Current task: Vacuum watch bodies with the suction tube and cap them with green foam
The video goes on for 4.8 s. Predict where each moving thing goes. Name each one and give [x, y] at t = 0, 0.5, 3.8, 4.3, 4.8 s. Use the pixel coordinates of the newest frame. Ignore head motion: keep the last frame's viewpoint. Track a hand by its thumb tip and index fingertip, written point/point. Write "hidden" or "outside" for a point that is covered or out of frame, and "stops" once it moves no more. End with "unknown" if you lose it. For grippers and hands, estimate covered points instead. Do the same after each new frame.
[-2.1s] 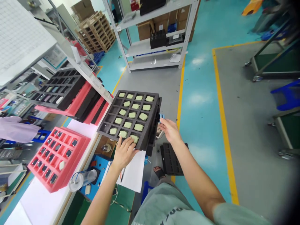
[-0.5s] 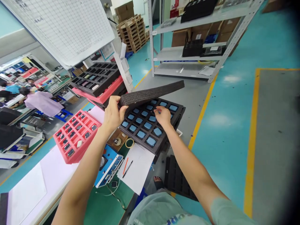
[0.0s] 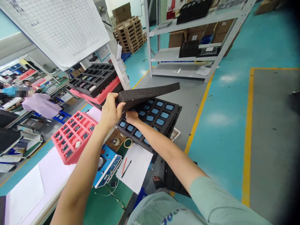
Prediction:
blue watch body: [142, 114] [130, 117] hidden hidden hidden
left hand: [125, 103]/[121, 99] [123, 102]/[120, 97] outside outside outside

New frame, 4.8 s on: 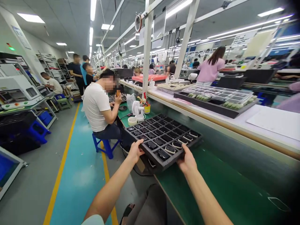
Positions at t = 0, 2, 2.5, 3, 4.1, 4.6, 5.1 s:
dark foam tray of mostly black watch bodies: [163, 136] hidden hidden [211, 189] [185, 148] [170, 148] [157, 148]
dark foam tray of beige watch bodies: [146, 166] [158, 137] [160, 137] [160, 124] hidden [196, 120] [182, 130]
left hand: [142, 139]/[141, 142] [143, 145]/[143, 147] [141, 135]/[141, 139] [148, 124]/[149, 122] unknown

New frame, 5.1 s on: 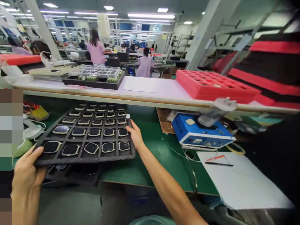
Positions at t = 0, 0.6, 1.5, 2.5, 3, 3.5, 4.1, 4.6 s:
dark foam tray of mostly black watch bodies: [73, 174] [73, 174] [74, 137] [69, 139] stops
dark foam tray of beige watch bodies: [89, 131] [154, 152] [140, 138] stops
clear suction tube: [176, 152] [185, 150] [200, 148] [218, 157] [223, 161] [225, 165] [223, 162] [223, 163]
beige watch body: [124, 146] [124, 146] [124, 146] [169, 159] [169, 148] [172, 147] stops
left hand: [55, 146]/[51, 142] [115, 167]/[117, 169] [115, 139]/[114, 132] [170, 160]/[171, 159] [174, 150]/[164, 142] [177, 149]/[169, 145] [178, 151]/[172, 146] [178, 151]/[173, 146]
right hand: [128, 128]/[128, 119] [179, 148]/[178, 139] [198, 147]/[200, 141] [184, 149]/[182, 149] [190, 150]/[185, 149] [192, 153]/[188, 151] [189, 151]/[186, 148] [189, 151]/[186, 148]

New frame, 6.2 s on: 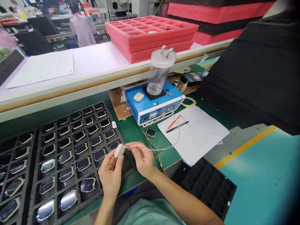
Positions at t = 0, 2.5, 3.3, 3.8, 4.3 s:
clear suction tube: [166, 148] [140, 158] [165, 149] stops
beige watch body: [120, 150] [123, 161] [119, 152] stops
left hand: [123, 154]/[118, 149] [126, 168]/[123, 158] [122, 157]/[118, 150] stops
right hand: [133, 149]/[129, 148] [133, 161]/[133, 158] [133, 149]/[128, 149] stops

